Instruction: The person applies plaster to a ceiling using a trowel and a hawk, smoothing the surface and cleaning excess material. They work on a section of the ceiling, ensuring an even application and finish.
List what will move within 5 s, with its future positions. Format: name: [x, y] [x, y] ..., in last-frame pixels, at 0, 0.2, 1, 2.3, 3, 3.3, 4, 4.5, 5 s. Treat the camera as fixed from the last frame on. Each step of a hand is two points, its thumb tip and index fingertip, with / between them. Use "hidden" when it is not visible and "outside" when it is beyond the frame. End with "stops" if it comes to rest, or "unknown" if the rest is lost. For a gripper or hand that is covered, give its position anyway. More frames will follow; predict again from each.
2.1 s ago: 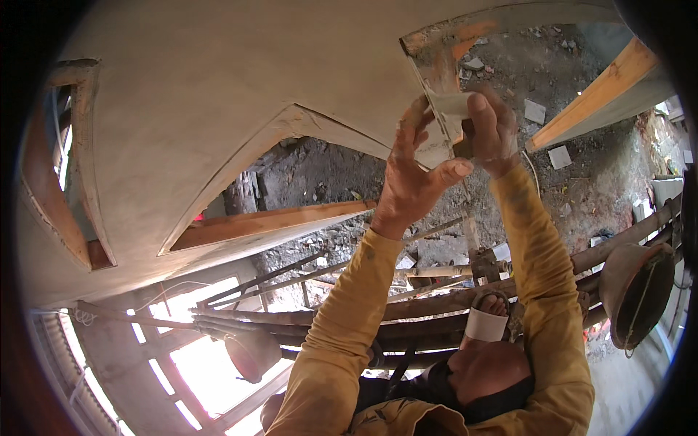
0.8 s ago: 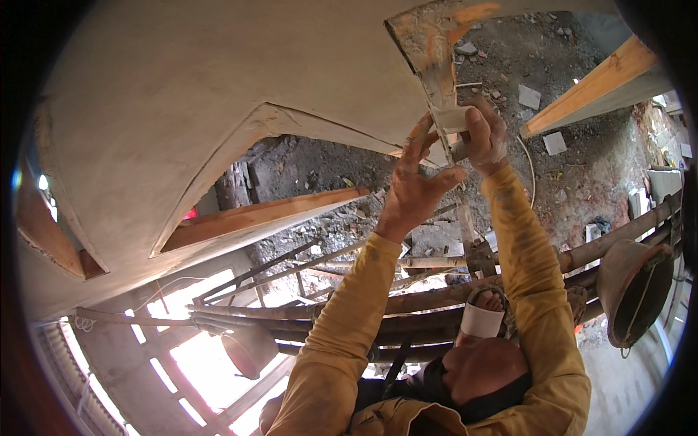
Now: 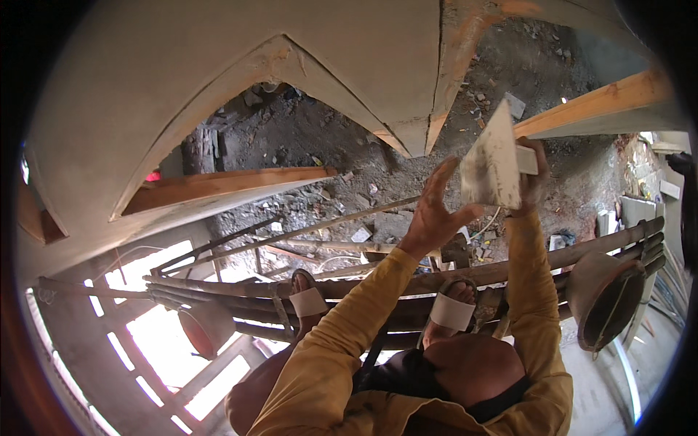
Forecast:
white rectangular plastering float: [493, 161] [496, 145] [468, 125] [512, 88] [497, 106] [498, 96] [614, 134] [474, 178] [435, 187]
left hand: [482, 213]/[453, 160] [476, 207]/[449, 177] [463, 147]/[445, 127] [498, 133]/[463, 101] [487, 145]/[456, 114] [491, 137]/[458, 107] [567, 201]/[501, 114] [450, 264]/[437, 217] [435, 263]/[410, 215]
right hand: [512, 151]/[514, 136] [516, 138]/[519, 127] [478, 121]/[481, 111] [554, 81]/[548, 61] [516, 106]/[523, 80] [523, 95]/[526, 61] [632, 159]/[626, 120] [492, 149]/[491, 144] [464, 147]/[456, 150]

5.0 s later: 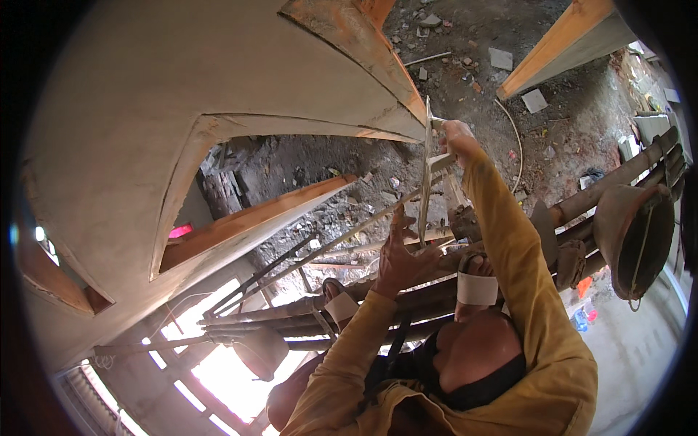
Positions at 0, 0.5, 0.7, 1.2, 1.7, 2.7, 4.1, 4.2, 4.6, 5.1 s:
white rectangular plastering float: [428, 169] [394, 166] [397, 151] [430, 135] [414, 118] [385, 58] [434, 60] [431, 52] outside [309, 235]
left hand: [437, 245]/[400, 206] [415, 200]/[388, 165] [432, 183]/[402, 146] [377, 257]/[348, 214] [311, 336]/[297, 328] [321, 329]/[310, 325] [318, 326]/[305, 321] [317, 326]/[304, 320] [311, 322]/[296, 315] [252, 280]/[238, 269]
right hand: [442, 120]/[437, 126] [452, 140]/[449, 121] [443, 149]/[438, 122] [447, 116]/[443, 114] [440, 108]/[439, 101] [467, 72]/[446, 52] [484, 77]/[472, 51] [486, 69]/[473, 41] [516, 50]/[500, 13] [437, 200]/[435, 174]

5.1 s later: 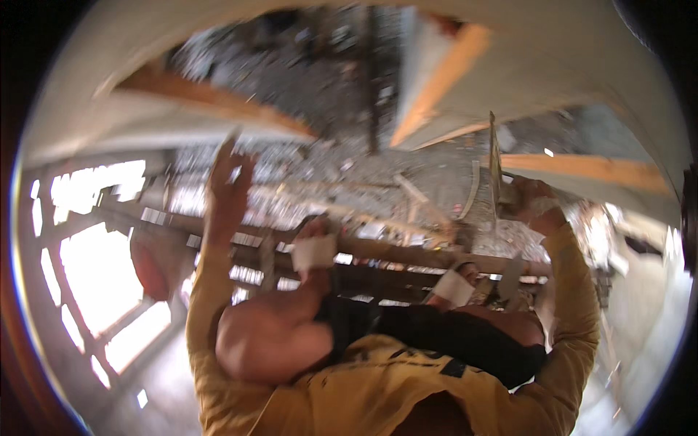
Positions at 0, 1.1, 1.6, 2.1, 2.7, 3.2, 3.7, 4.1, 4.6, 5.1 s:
white rectangular plastering float: [496, 169] [206, 263] hidden hidden hidden hidden [216, 272] [216, 272] hidden hidden
wooden-handled paintbrush: hidden hidden hidden hidden hidden [428, 138] [123, 279] [141, 243] [195, 167] [427, 157]
left hand: [249, 162]/[238, 137] [227, 270]/[208, 271] [297, 296]/[298, 274] [265, 174]/[251, 156] [274, 204]/[261, 183] [308, 159]/[298, 121] [156, 241]/[141, 232] [164, 269]/[158, 266] [197, 200]/[191, 179] [384, 185]/[412, 160]
right hand: [505, 207]/[513, 190] [272, 231]/[272, 223] [526, 162]/[529, 143] [483, 310]/[492, 307] [438, 333]/[446, 328] [476, 176]/[473, 146] [132, 175]/[145, 147] [299, 163]/[309, 155] [233, 197]/[239, 184] [411, 188]/[374, 178]

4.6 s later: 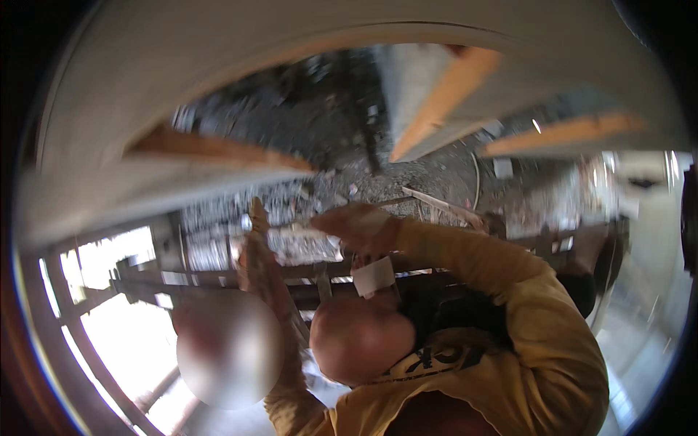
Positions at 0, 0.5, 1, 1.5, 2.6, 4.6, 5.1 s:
wooden-handled paintbrush: [257, 223] [472, 177] [502, 162] [474, 135] [498, 163] [567, 222] [320, 202]
left hand: [266, 255]/[257, 235] [444, 206]/[468, 183] [414, 220]/[429, 182] [457, 240]/[460, 204] [426, 240]/[418, 201] [320, 236]/[302, 206] [297, 318]/[283, 312]
right hand: [319, 245]/[311, 232] [473, 205]/[442, 203] [494, 173]/[488, 174] [460, 147]/[464, 148] [500, 183]/[500, 186] [569, 250]/[570, 242] [371, 204]/[356, 189]

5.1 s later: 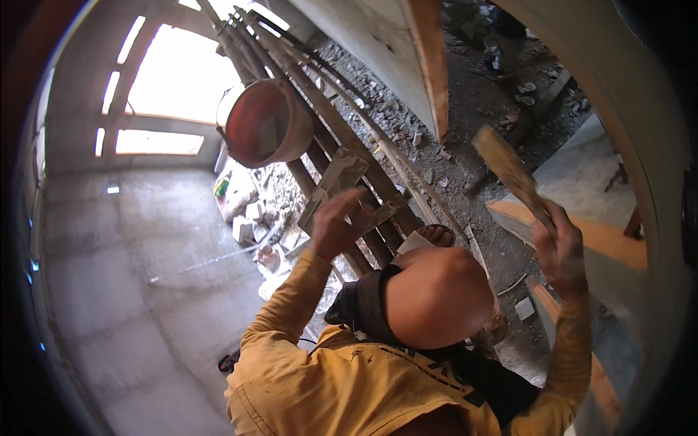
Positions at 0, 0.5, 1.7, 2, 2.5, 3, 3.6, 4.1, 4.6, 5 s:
wooden-handled paintbrush: [515, 177] [278, 94] hidden hidden hidden hidden hidden hidden hidden hidden
yellow sponge float with dark handle: [269, 135] hidden [539, 215] [555, 284] [613, 307] [589, 287] [622, 314] [631, 365] [661, 349] hidden
left hand: [359, 209]/[358, 192] [281, 124]/[275, 121] [484, 187]/[489, 165] [460, 133]/[460, 114] [477, 208]/[481, 191] [476, 231]/[488, 213] [486, 228]/[487, 205] [490, 232]/[505, 209] [482, 188]/[486, 167] [438, 157]/[433, 137]
right hand: [540, 223]/[539, 203] [284, 113]/[292, 100] [540, 249]/[552, 231] [555, 289]/[554, 283] [610, 311]/[611, 303] [589, 292]/[588, 284] [621, 315]/[623, 309] [630, 361]/[630, 360] [648, 340]/[648, 355] unknown

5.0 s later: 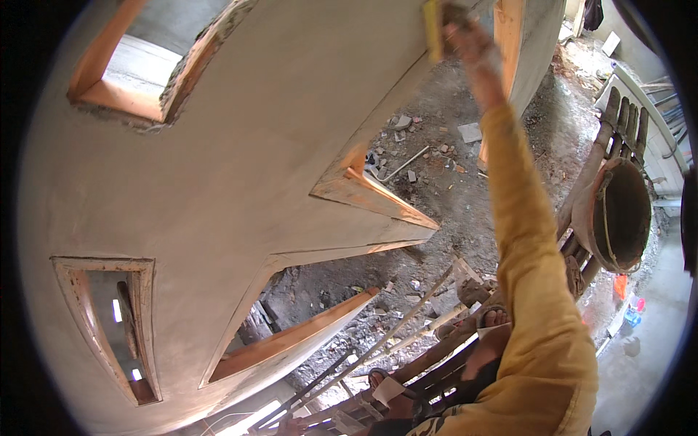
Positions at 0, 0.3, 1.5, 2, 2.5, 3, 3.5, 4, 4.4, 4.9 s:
yellow sponge float with dark handle: [443, 29] [341, 117] hidden [628, 190] [447, 44] [460, 27] [425, 51] [425, 51] [391, 40] [363, 132]
left hand: [297, 407]/[292, 403] [289, 406]/[284, 402] [283, 366]/[279, 360] [302, 361]/[298, 357] [300, 406]/[296, 402] [304, 412]/[301, 409] [303, 409]/[300, 406] [303, 412]/[300, 409] [303, 408]/[300, 404] [239, 373]/[221, 364]
right hand: [444, 36]/[449, 21] [373, 130]/[374, 108] [598, 204]/[596, 198] [632, 178]/[624, 162] [450, 56]/[459, 45] [467, 21]/[459, 13] [420, 77]/[431, 62] [424, 62]/[426, 47] [406, 79]/[410, 56] [395, 123]/[394, 96]

